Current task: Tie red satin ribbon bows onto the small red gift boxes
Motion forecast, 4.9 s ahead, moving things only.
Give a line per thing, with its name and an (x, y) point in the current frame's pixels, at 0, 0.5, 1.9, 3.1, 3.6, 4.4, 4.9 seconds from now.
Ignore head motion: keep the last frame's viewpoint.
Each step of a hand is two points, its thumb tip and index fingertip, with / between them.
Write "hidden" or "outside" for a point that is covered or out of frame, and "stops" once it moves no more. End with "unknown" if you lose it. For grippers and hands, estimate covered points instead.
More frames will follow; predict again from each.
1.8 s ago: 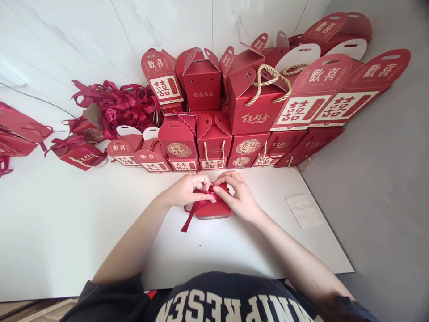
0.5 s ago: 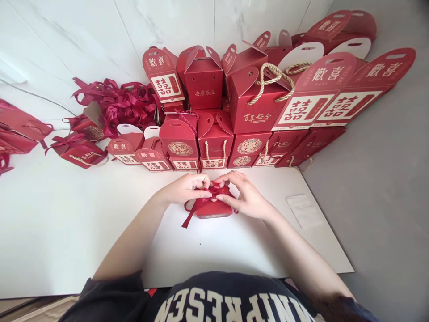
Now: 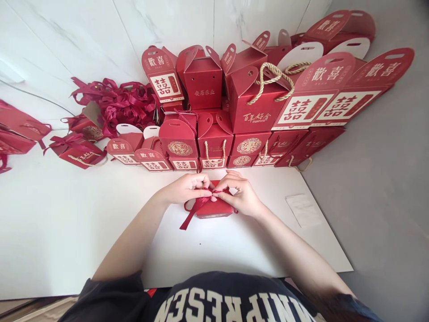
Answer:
red satin ribbon: (208, 195) (207, 196) (209, 201) (213, 203) (213, 198) stops
left hand: (212, 193)/(205, 191) (214, 193)/(205, 192) (203, 205)/(190, 214) (209, 212)/(208, 215) (217, 198)/(221, 194) (203, 204)/(193, 212) (195, 212)/(195, 212)
right hand: (214, 192)/(216, 194) (219, 195)/(215, 202) (220, 188)/(229, 203) (225, 193)/(242, 200) (235, 194)/(240, 201) (221, 197)/(232, 202) (228, 190)/(237, 198)

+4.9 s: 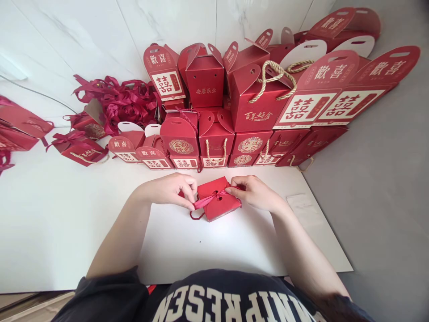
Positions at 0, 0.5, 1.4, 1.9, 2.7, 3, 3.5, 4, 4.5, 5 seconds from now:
left hand: (195, 210)/(195, 210) (219, 194)/(219, 196) (220, 200)/(216, 198) (222, 198)/(212, 191) (217, 194)/(209, 191) (219, 193)/(210, 191) (218, 199)/(222, 193) (216, 197)/(219, 192) (213, 193)/(220, 196) (208, 190)/(214, 193)
right hand: (228, 189)/(237, 197) (232, 188)/(239, 198) (222, 197)/(211, 197) (220, 188)/(222, 193) (221, 194)/(221, 196) (224, 197)/(219, 200) (226, 195)/(219, 200) (224, 190)/(221, 193) (222, 192)/(218, 192) (221, 189)/(222, 192)

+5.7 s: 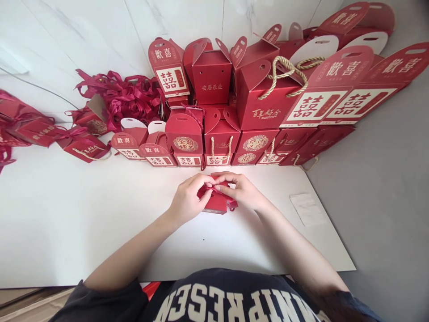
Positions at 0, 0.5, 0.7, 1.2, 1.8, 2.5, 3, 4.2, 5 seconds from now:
red satin ribbon: (215, 190) (214, 191) (212, 190) (214, 190) (216, 191) (218, 192) (217, 192) (222, 200) (220, 201)
left hand: (208, 188)/(213, 186) (207, 189)/(210, 183) (201, 187)/(202, 186) (207, 188)/(208, 186) (198, 192)/(196, 196) (206, 205)/(218, 206) (208, 191)/(206, 196) (219, 196)/(202, 203) (216, 201)/(204, 209)
right hand: (215, 186)/(211, 187) (215, 189)/(216, 191) (217, 188)/(217, 191) (217, 188)/(218, 192) (232, 190)/(233, 191) (229, 186)/(226, 187) (226, 187)/(227, 192) (222, 191)/(231, 200) (228, 189)/(230, 201)

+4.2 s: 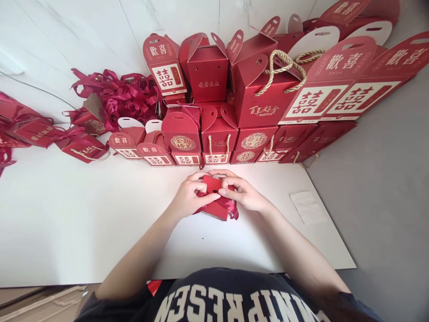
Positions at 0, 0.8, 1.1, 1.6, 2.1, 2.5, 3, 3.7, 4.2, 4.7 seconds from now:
red satin ribbon: (221, 199) (218, 200) (217, 195) (214, 190) (214, 188) (213, 189) (215, 190) (217, 193) stops
left hand: (217, 195)/(200, 203) (214, 200)/(202, 209) (211, 189)/(206, 202) (206, 184)/(199, 198) (205, 183)/(201, 198) (204, 183)/(199, 198) (206, 181)/(198, 197) (210, 184)/(200, 199) (217, 200)/(209, 198) (217, 202)/(213, 196)
right hand: (220, 190)/(229, 199) (226, 189)/(228, 200) (227, 183)/(227, 198) (232, 185)/(238, 189) (233, 193)/(230, 179) (231, 194)/(239, 200) (237, 193)/(246, 200) (243, 199)/(248, 204) (241, 178)/(236, 181) (227, 188)/(229, 199)

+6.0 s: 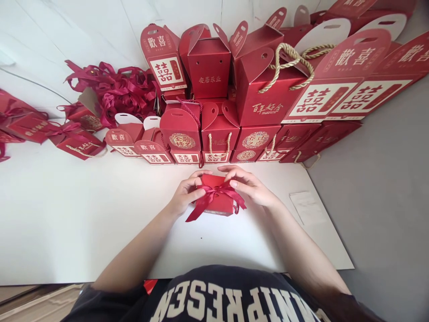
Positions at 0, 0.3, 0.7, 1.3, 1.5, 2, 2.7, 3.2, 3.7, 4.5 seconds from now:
left hand: (207, 190)/(201, 196) (207, 187)/(200, 198) (209, 183)/(197, 198) (213, 189)/(204, 197) (215, 199)/(206, 197) (215, 203)/(207, 198) (209, 203)/(202, 198) (208, 201)/(203, 196) (201, 186)/(197, 199) (209, 186)/(194, 201)
right hand: (229, 181)/(227, 186) (233, 196)/(240, 191) (228, 191)/(226, 195) (236, 199)/(236, 200) (245, 200)/(243, 207) (237, 181)/(232, 181) (228, 188)/(233, 198) (232, 185)/(235, 196) (239, 175)/(240, 180) (227, 188)/(236, 201)

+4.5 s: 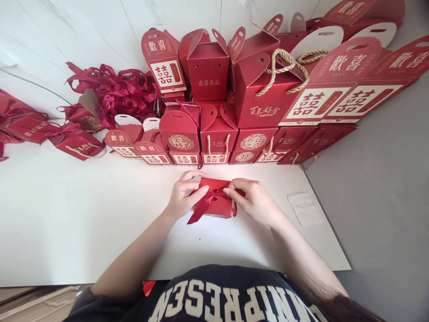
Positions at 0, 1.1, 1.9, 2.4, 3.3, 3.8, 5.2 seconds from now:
small red gift box: (216, 198) (215, 195) (209, 200) (210, 200) (212, 200) (211, 199) (207, 202)
left hand: (207, 187)/(193, 202) (206, 186)/(200, 198) (212, 200)/(198, 198) (213, 201)/(210, 199) (204, 198)/(202, 194) (195, 198)/(196, 191) (200, 200)/(187, 204)
right hand: (225, 189)/(234, 202) (204, 217)/(194, 217) (223, 186)/(220, 188) (218, 179)/(212, 189) (226, 169)/(223, 180) (234, 176)/(236, 184) (217, 182)/(215, 190)

